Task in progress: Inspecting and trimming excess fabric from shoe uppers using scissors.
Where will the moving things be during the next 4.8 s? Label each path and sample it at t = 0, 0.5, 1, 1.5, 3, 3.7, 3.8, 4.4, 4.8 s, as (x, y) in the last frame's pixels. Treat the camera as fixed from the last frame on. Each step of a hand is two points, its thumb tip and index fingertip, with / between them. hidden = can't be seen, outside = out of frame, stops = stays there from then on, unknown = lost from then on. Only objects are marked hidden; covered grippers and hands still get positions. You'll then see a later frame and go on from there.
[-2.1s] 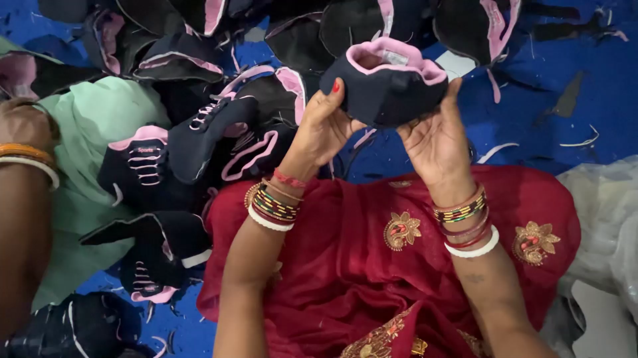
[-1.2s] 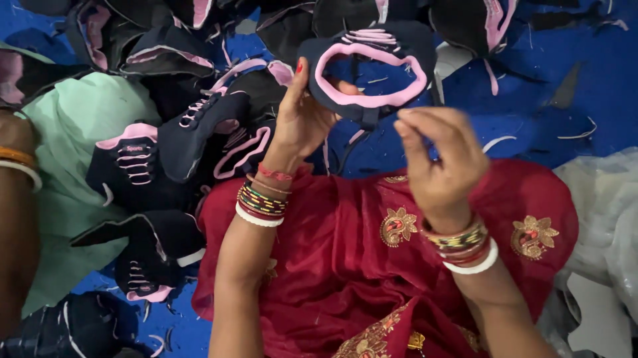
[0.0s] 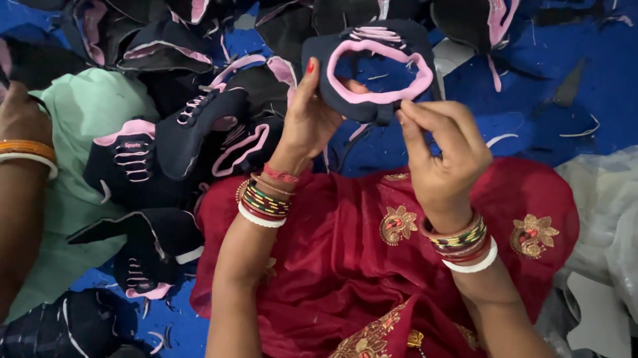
navy shoe upper with pink lining: (369, 68) (371, 49) (364, 45) (405, 52) (246, 21) hidden hidden hidden hidden
navy shoe upper with pink lining: (475, 24) (475, 24) (475, 24) (475, 24) (475, 24) outside (585, 20) (400, 55) (401, 70)
left hand: (308, 63)/(352, 79) (338, 94)/(351, 72) (327, 116)/(338, 105) (322, 87)/(343, 34) (190, 26)/(202, 23) (371, 87)/(376, 58) (370, 90)/(370, 57) (352, 98)/(356, 82) (343, 104)/(349, 90)
right hand: (402, 112)/(410, 104) (422, 117)/(421, 121) (491, 85)/(462, 97) (429, 99)/(422, 77) (475, 108)/(480, 94) (540, 19)/(557, 9) (558, 17)/(578, 14) (581, 41)/(619, 17) (434, 105)/(447, 37)

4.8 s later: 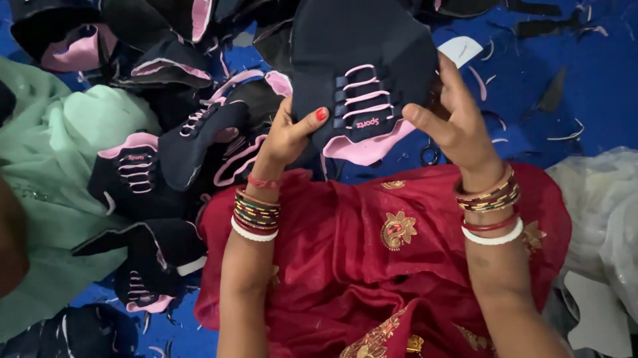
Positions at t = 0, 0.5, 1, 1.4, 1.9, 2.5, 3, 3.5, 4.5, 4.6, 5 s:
navy shoe upper with pink lining: (353, 23) (353, 23) (353, 23) (353, 23) (353, 23) (328, 19) (380, 94) (371, 104) (376, 104) stops
left hand: (323, 113)/(329, 100) (313, 97)/(327, 82) (312, 107)/(338, 96) (327, 103)/(298, 51) (162, 58)/(155, 9) (297, 90)/(296, 72) (345, 132)/(350, 108) (346, 139)/(350, 111) (360, 139)/(358, 117) (362, 141)/(360, 119) (359, 129)/(356, 121)
right hand: (405, 111)/(415, 47) (409, 105)/(415, 54) (405, 100)/(403, 69) (419, 87)/(404, 83) (407, 94)/(406, 99) (332, 29)/(326, 20) (435, 91)/(429, 56) (375, 132)/(380, 127) (385, 122)/(387, 118) (385, 124)/(388, 119) (388, 123)/(393, 112)

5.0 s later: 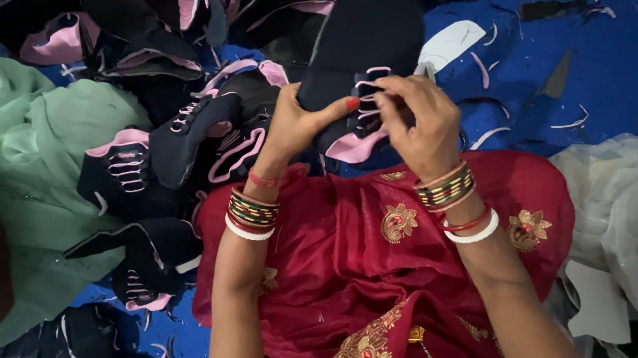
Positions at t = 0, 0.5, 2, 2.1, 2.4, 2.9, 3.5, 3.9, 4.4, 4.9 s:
left hand: (351, 105)/(348, 98) (349, 104)/(350, 97) (350, 104)/(351, 96) (338, 96)/(340, 89) (333, 92)/(336, 83) (340, 95)/(342, 90) (343, 97)/(345, 89) (337, 89)/(340, 82) (337, 89)/(339, 80) (335, 85)/(336, 75)
right hand: (381, 96)/(385, 84) (395, 87)/(402, 81) (409, 81)/(413, 80) (410, 79)/(415, 77) (396, 89)/(396, 85) (395, 84)/(396, 79) (387, 88)/(389, 89) (382, 108)/(387, 100) (380, 104)/(385, 97) (390, 103)/(399, 97)

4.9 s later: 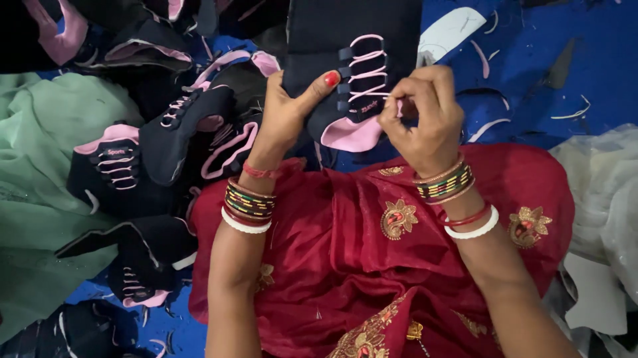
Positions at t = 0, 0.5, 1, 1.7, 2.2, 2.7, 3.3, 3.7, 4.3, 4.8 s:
navy shoe upper with pink lining: (353, 62) (357, 57) (360, 51) (346, 48) (487, 95) hidden hidden hidden hidden hidden
navy shoe upper with pink lining: hidden hidden hidden hidden (336, 140) (336, 140) (380, 105) (381, 38) (376, 54) (369, 63)
left hand: (333, 78)/(334, 68) (308, 66)/(323, 68) (298, 68)/(311, 67) (326, 72)/(286, 15) (293, 37)/(267, 3) (329, 66)/(328, 55) (335, 78)/(334, 67) (347, 84)/(346, 70) (352, 115)/(355, 87) (352, 120)/(356, 89)
right hand: (389, 97)/(399, 90) (403, 79)/(414, 29) (428, 71)/(454, 39) (403, 104)/(401, 45) (511, 60)/(483, 43) unknown

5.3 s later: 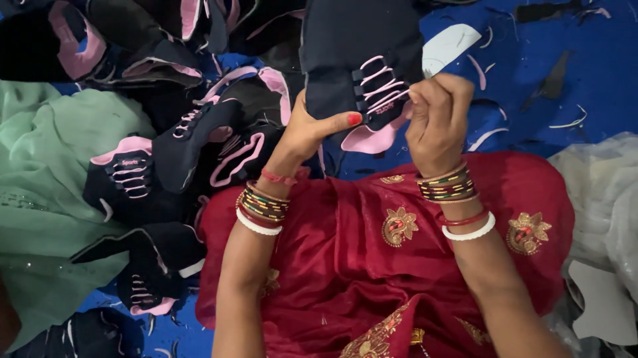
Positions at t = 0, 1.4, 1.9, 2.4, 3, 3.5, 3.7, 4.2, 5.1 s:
navy shoe upper with pink lining: (364, 68) (377, 76) (374, 77) (380, 82) (375, 84) (370, 77) (372, 77) (382, 77) (316, 93)
left hand: (355, 122)/(354, 90) (360, 119)/(355, 106) (357, 110)/(355, 105) (368, 120)/(366, 111) (356, 110)/(356, 108) (326, 87)/(339, 95) (315, 78)/(332, 85) (326, 75)/(323, 56) (311, 70)/(313, 58)
right hand: (413, 90)/(418, 85) (388, 103)/(390, 92) (402, 93)/(407, 86) (394, 95)/(398, 91) (393, 101)/(399, 93) (432, 77)/(439, 64) (417, 89)/(413, 60) (409, 101)/(408, 73) (409, 130)/(408, 107)

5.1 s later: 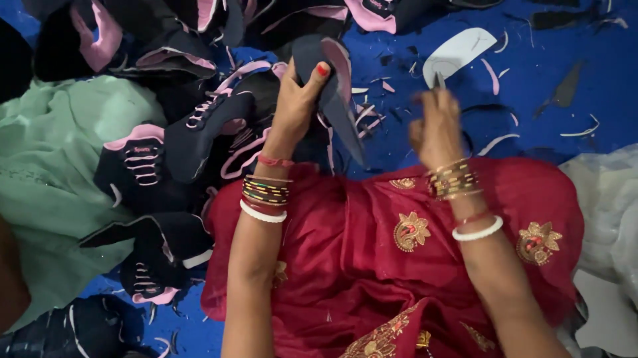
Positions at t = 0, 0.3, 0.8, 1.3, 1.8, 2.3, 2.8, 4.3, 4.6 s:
black-handled scissors: (439, 87) (446, 107) (419, 94) (386, 121) (386, 123) (405, 122) (382, 131) (382, 141) (381, 142)
left hand: (324, 66)/(325, 55) (340, 76)/(318, 38) (340, 92)/(320, 55) (338, 102)/(321, 59) (339, 104)/(322, 61) (338, 101)/(320, 60) (340, 105)/(319, 50) (339, 121)/(316, 42) (343, 125)/(323, 49)
right hand: (417, 130)/(417, 107) (434, 143)/(457, 117) (406, 132)/(413, 107) (386, 160)/(402, 133) (385, 161)/(400, 134) (391, 157)/(409, 135) (377, 173)/(393, 141) (376, 168)/(393, 147) (374, 177)/(389, 146)

